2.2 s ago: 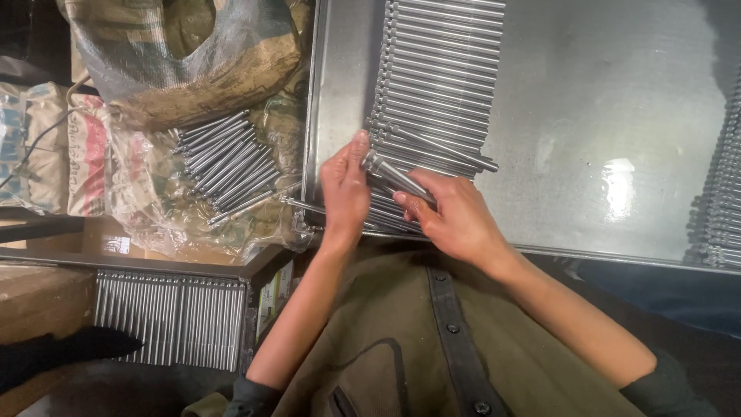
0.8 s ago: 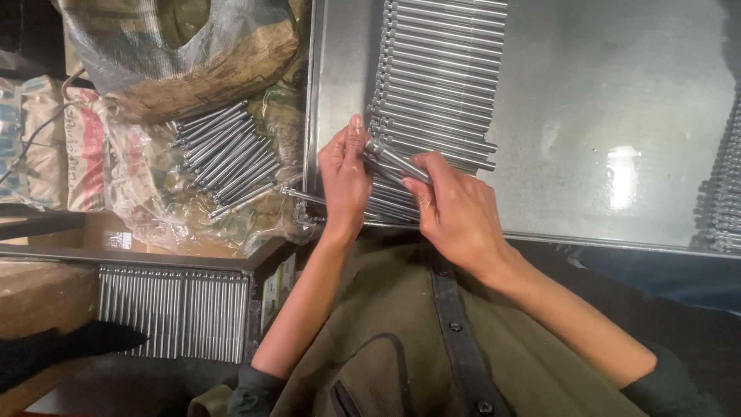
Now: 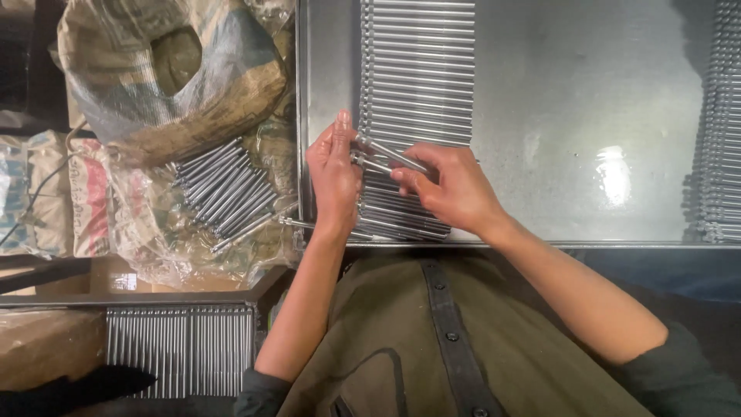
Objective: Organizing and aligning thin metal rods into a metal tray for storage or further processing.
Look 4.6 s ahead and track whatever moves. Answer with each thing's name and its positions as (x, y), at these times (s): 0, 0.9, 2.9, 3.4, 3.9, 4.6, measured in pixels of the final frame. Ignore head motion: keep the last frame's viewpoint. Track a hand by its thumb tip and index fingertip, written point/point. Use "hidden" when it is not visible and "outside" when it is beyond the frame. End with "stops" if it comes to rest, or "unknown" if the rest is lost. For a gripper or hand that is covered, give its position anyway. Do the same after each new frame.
small round metal ring gauge: (354, 155) hidden hidden (303, 168) (334, 140) (384, 105)
bunch of thin steel rods: (390, 159) (388, 103) hidden hidden hidden hidden
bunch of thin steel rods: hidden hidden outside outside (581, 86) (472, 122)
left hand: (339, 114)/(365, 146) (349, 58)/(372, 94) unknown
right hand: (396, 175)/(393, 175) (398, 112)/(383, 108) outside (735, 47)/outside (571, 65)/(576, 65) (451, 154)/(476, 175)

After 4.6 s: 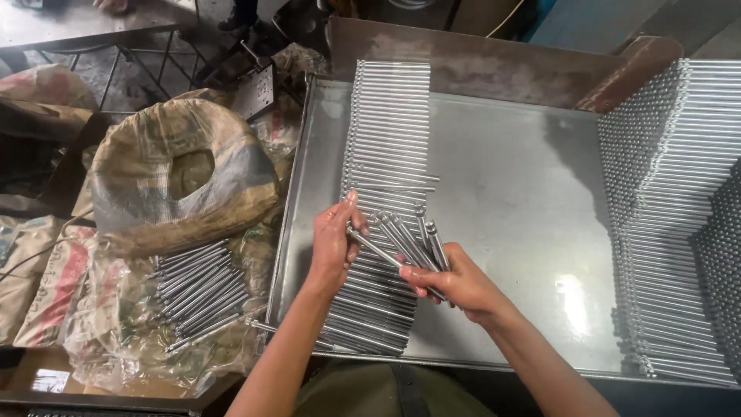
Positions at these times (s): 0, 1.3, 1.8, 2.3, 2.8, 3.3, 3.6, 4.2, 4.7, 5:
small round metal ring gauge: (348, 228) hidden hidden hidden hidden hidden (306, 207) (329, 212) (333, 212) hidden
bunch of thin steel rods: (410, 249) (385, 234) (382, 206) (368, 224) (387, 224) (392, 195) (400, 214) (372, 225) (380, 227) (375, 224)
left hand: (351, 190)/(360, 222) (336, 186)/(347, 216) (313, 168)/(333, 187) (338, 173)/(352, 205) (332, 174)/(345, 204) (293, 172)/(317, 195) (292, 178)/(312, 198) (325, 178)/(337, 207) (319, 179)/(337, 202) (339, 180)/(351, 205)
right hand: (394, 271)/(412, 291) (396, 258)/(390, 240) (407, 232)/(390, 198) (383, 244)/(375, 228) (389, 242)/(393, 238) (416, 224)/(414, 202) (378, 222)/(374, 212) (376, 240)/(373, 254) (392, 238)/(382, 232) (395, 238)/(378, 223)

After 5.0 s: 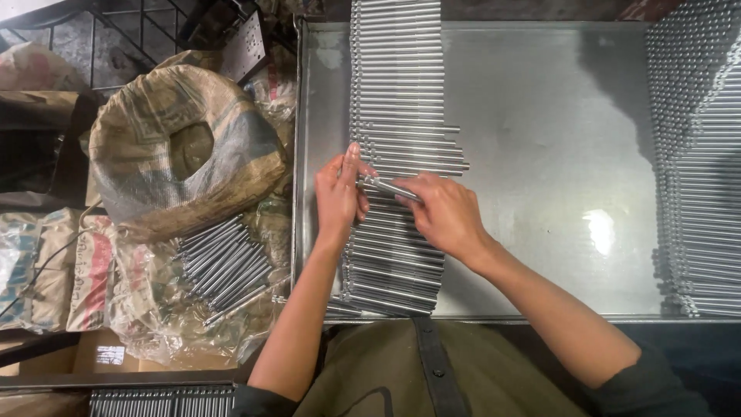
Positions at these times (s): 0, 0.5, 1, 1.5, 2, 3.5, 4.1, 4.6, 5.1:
small round metal ring gauge: hidden hidden hidden (325, 140) (346, 36) (298, 75) (270, 133) (244, 186) (323, 180)
bunch of thin steel rods: (394, 189) (404, 165) (392, 183) hidden hidden hidden hidden hidden hidden
bunch of thin steel rods: hidden hidden hidden hidden hidden hidden hidden (682, 127) (524, 155)
left hand: (348, 146)/(365, 171) (319, 138)/(344, 159) (354, 149)/(377, 177) (351, 134)/(336, 107) (367, 36)/(344, 1) (311, 56)/(308, 42) unknown
right hand: (417, 202)/(397, 187) (425, 180)/(414, 163) (403, 200)/(385, 187) (421, 167)/(405, 144) (408, 52)/(397, 22) (630, 71)/(671, 44) outside (669, 146)/(678, 116) (511, 142)/(517, 139)

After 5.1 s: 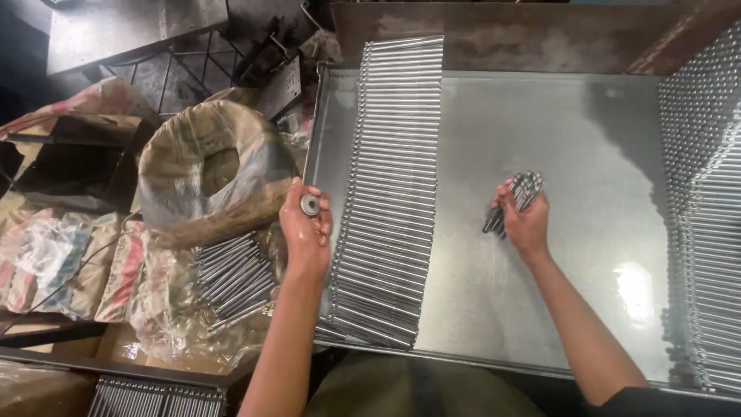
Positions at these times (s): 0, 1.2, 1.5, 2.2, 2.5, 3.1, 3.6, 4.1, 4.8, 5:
small round metal ring gauge: (309, 205) (342, 171) hidden hidden hidden hidden hidden hidden hidden hidden
bunch of thin steel rods: (514, 200) (383, 182) (372, 179) (374, 194) (372, 192) (367, 204) (374, 202) (377, 201) (373, 195) (370, 187)
left hand: (292, 179)/(315, 194) (336, 142)/(349, 168) (341, 146)/(350, 173) (338, 146)/(352, 175) (342, 153)/(351, 180) (343, 152)/(356, 180) (334, 154)/(348, 182) (316, 154)/(337, 177) (336, 159)/(349, 180) (320, 149)/(347, 168)
right hand: (502, 187)/(508, 185) (373, 204)/(385, 212) (371, 206)/(379, 213) (394, 216)/(392, 193) (386, 219)/(386, 196) (391, 223)/(380, 199) (380, 222)/(372, 207) (401, 216)/(384, 194) (387, 214)/(385, 203) (390, 207)/(376, 188)

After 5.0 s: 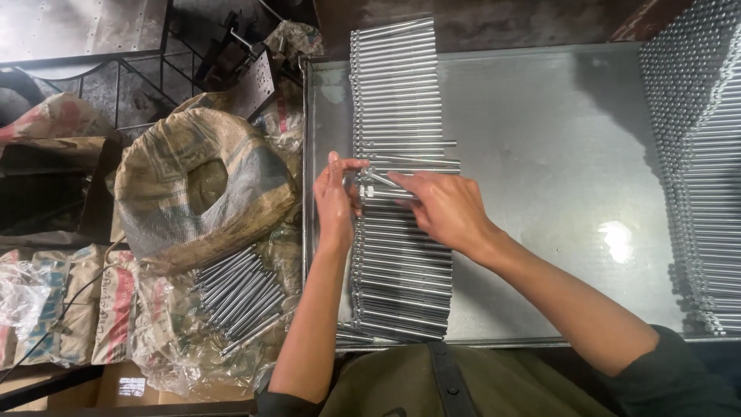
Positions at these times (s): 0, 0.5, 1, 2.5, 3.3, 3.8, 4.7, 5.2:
small round metal ring gauge: hidden hidden (365, 186) (363, 183) (320, 164) (318, 162) (333, 174) (324, 174)
left hand: (330, 153)/(361, 169) (353, 164)/(375, 190) (351, 157)/(375, 180) (345, 152)/(368, 175) (344, 149)/(330, 133) (337, 143)/(332, 133) (323, 156)/(337, 151) (314, 159)/(327, 159)
right hand: (416, 205)/(397, 187) (396, 205)/(396, 215) (401, 204)/(399, 209) (403, 196)/(394, 187) (411, 179)/(401, 153) (444, 110)/(442, 77) outside (636, 160)/(665, 143)

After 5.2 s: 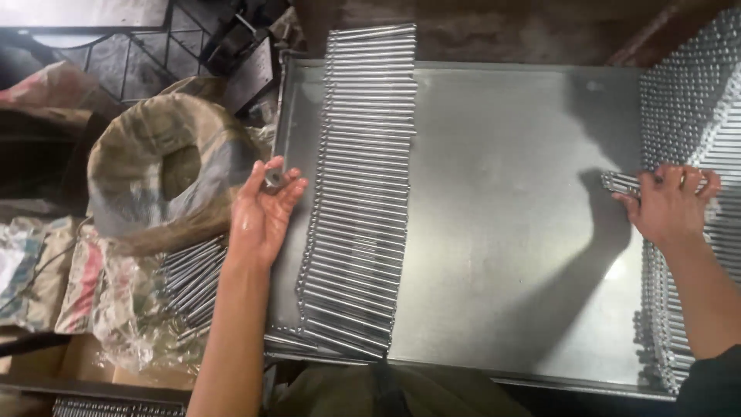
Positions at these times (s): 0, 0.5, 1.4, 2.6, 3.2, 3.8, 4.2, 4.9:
small round metal ring gauge: (273, 177) (271, 216) (308, 203) hidden hidden (302, 182) hidden hidden
bunch of thin steel rods: (639, 183) (576, 194) (356, 225) (349, 186) (343, 196) (350, 194) (345, 175) (349, 176)
left hand: (262, 162)/(280, 162) (268, 189)/(284, 209) (302, 165)/(322, 198) (279, 148)/(311, 170) (294, 157)/(324, 185) (289, 144)/(313, 174) (271, 141)/(303, 161) (273, 147)/(303, 167)
right hand: (618, 195)/(650, 181) (573, 197)/(589, 180) (348, 249)/(353, 254) (374, 207)/(357, 184) (348, 216)/(352, 201) (337, 206)/(352, 217) (364, 199)/(355, 182) (373, 205)/(362, 168)

